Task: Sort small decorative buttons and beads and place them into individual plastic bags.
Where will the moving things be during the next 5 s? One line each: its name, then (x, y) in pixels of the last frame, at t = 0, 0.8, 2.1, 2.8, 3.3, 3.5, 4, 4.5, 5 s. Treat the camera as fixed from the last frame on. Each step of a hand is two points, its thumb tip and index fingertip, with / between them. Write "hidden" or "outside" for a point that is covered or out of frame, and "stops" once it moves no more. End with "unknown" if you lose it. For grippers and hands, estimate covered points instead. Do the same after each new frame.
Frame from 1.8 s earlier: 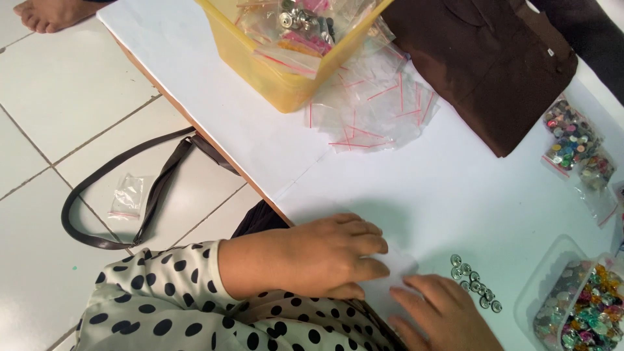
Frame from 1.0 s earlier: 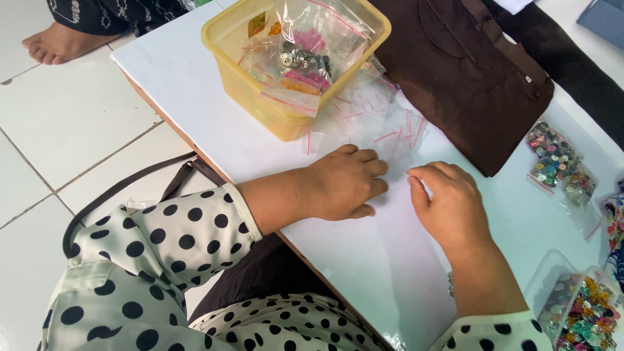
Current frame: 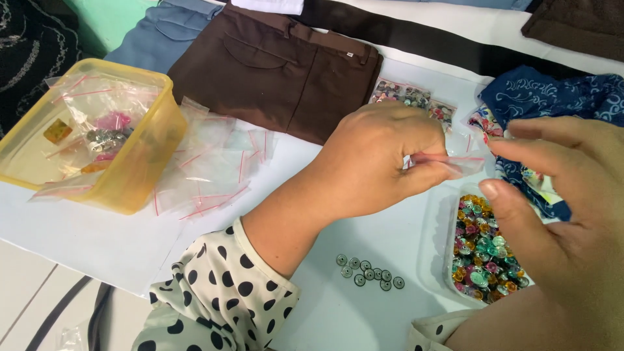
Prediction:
small clear zip bag with red seal: (458, 161) (472, 160) (480, 146) (485, 148) (489, 157) (491, 158) (411, 207) (366, 233) (368, 234)
left hand: (455, 165)/(421, 167) (440, 157)/(411, 162) (455, 139)/(469, 131) (478, 157)/(492, 97) (478, 195)/(490, 120) (492, 173)/(497, 122) (423, 224)/(425, 187) (377, 255)/(380, 218) (375, 258)/(380, 220)
right hand: (495, 173)/(498, 142) (528, 179)/(532, 147) (478, 163)/(479, 156) (463, 147)/(472, 141) (499, 156)/(486, 140) (491, 153)/(500, 142) (419, 197)/(423, 194) (405, 286)/(390, 270) (407, 283)/(396, 278)

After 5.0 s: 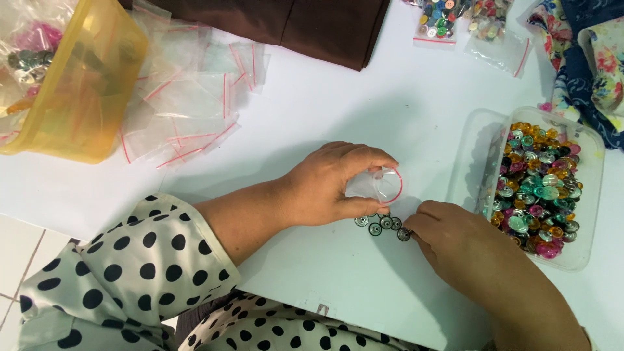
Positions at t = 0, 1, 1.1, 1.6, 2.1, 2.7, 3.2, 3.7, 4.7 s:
small clear zip bag with red seal: (375, 184) (379, 201) (379, 199) (377, 189) (373, 184) (379, 189) (363, 153) (363, 157) (359, 150)
left hand: (382, 212)/(391, 168) (384, 226)/(399, 184) (383, 227)/(399, 182) (384, 219)/(396, 169) (380, 212)/(392, 163) (386, 224)/(400, 169) (376, 182)/(381, 130) (374, 186)/(379, 134) (372, 179)/(375, 128)
right hand: (416, 235)/(404, 228) (423, 207)/(409, 210) (429, 204)/(426, 206) (397, 242)/(396, 225) (407, 218)/(402, 215) (428, 210)/(424, 209) (389, 222)/(374, 214) (397, 221)/(383, 212) (405, 213)/(398, 206)

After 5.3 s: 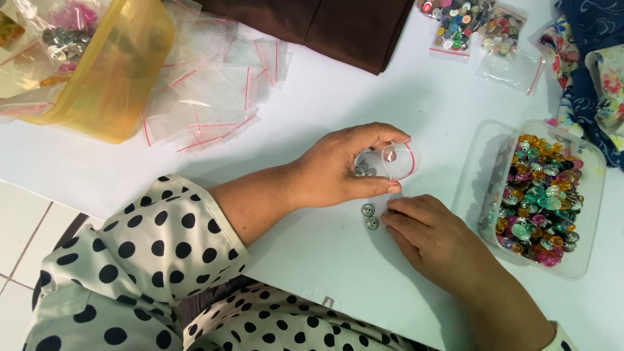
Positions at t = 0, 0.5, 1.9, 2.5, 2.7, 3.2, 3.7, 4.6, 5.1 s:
small clear zip bag with red seal: (384, 162) (384, 172) (378, 164) (380, 166) (380, 166) (383, 180) (392, 213) (379, 163) (394, 210)
round silver button: (371, 222) (371, 222) (377, 238) (382, 234) (384, 232) (390, 228) (420, 214) hidden hidden
left hand: (394, 191)/(402, 143) (391, 200)/(404, 154) (387, 195)/(397, 144) (387, 195)/(400, 145) (388, 196)/(399, 147) (388, 209)/(406, 163) (395, 239)/(420, 199) (388, 191)/(398, 144) (397, 238)/(420, 196)
right hand: (392, 226)/(383, 215) (403, 225)/(393, 219) (395, 249)/(360, 236) (398, 253)/(378, 241) (397, 249)/(383, 249) (405, 235)/(397, 234) (427, 227)/(425, 227) (402, 227)/(389, 228) (433, 218)/(429, 209)

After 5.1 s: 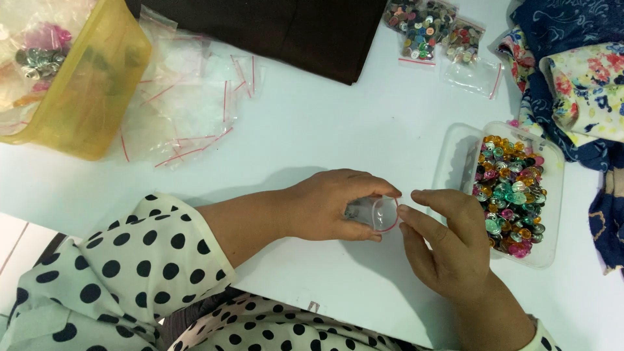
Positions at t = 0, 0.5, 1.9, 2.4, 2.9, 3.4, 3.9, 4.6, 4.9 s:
small clear zip bag with red seal: (372, 213) (375, 213) (370, 226) (369, 231) (370, 234) (376, 230) (379, 225) (380, 226) (382, 231)
left hand: (376, 239)/(397, 198) (376, 222)/(401, 211) (360, 236)/(368, 214) (364, 222)/(363, 204) (364, 226)/(367, 211) (357, 251)/(367, 231) (356, 255)/(361, 235) (343, 272)/(356, 254) (358, 262)/(355, 258)
right hand: (409, 218)/(404, 209) (396, 220)/(394, 214) (387, 221)/(382, 213) (395, 211)/(388, 205) (394, 213)/(389, 207) (387, 231)/(388, 221) (393, 224)/(388, 218) (381, 269)/(367, 262) (389, 282)/(370, 270)

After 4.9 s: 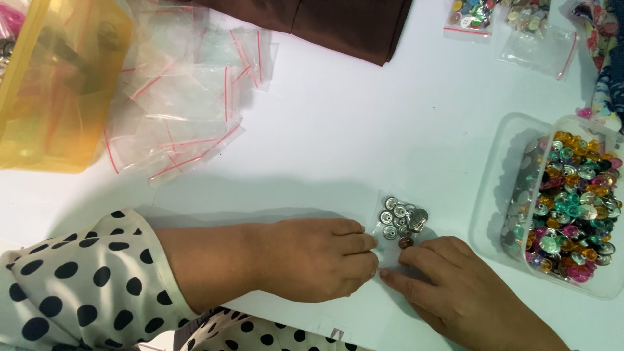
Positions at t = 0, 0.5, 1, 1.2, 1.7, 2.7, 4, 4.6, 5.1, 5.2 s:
small clear zip bag with red seal: (399, 232) (400, 220) (401, 205) (400, 200) (371, 238) (368, 296) (65, 95) (65, 95) hidden hidden
left hand: (369, 275)/(365, 265) (376, 258)/(354, 256) (354, 259)/(372, 245) (352, 256)/(373, 241) (342, 311)/(352, 292) (344, 343)/(343, 336) (191, 273)/(163, 243) (517, 324)/outside outside (608, 192)/(612, 185)
right hand: (404, 287)/(383, 274) (414, 266)/(396, 263) (433, 252)/(415, 255) (419, 251)/(406, 248) (370, 319)/(387, 287) (405, 319)/(414, 307) (218, 208)/(200, 202) (485, 297)/(483, 278) outside outside

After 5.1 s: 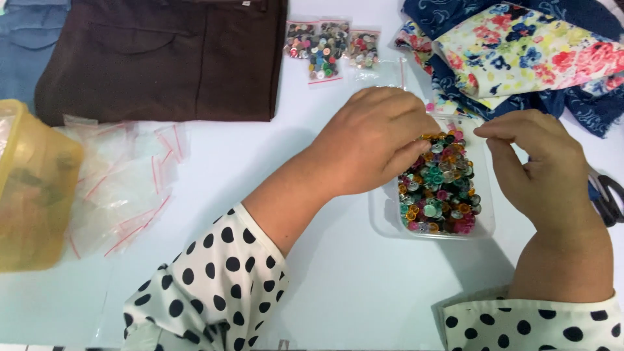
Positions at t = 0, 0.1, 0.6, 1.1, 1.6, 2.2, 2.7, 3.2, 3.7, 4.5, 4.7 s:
left hand: (425, 143)/(435, 132) (421, 165)/(424, 159) (414, 180)/(399, 175) (415, 177)/(403, 176) (416, 194)/(402, 185) (410, 186)/(409, 176) (417, 173)/(417, 162) (411, 170)/(410, 166) (399, 163)/(396, 164) (297, 205)/(288, 229) (300, 214)/(290, 239)
right hand: (493, 135)/(479, 131) (491, 140)/(474, 135) (481, 158)/(451, 155) (464, 162)/(436, 153) (438, 196)/(432, 179) (432, 187)/(429, 175) (437, 162)/(424, 157) (426, 170)/(420, 163) (432, 187)/(429, 184) (340, 235)/(333, 235) (335, 235)/(329, 239)

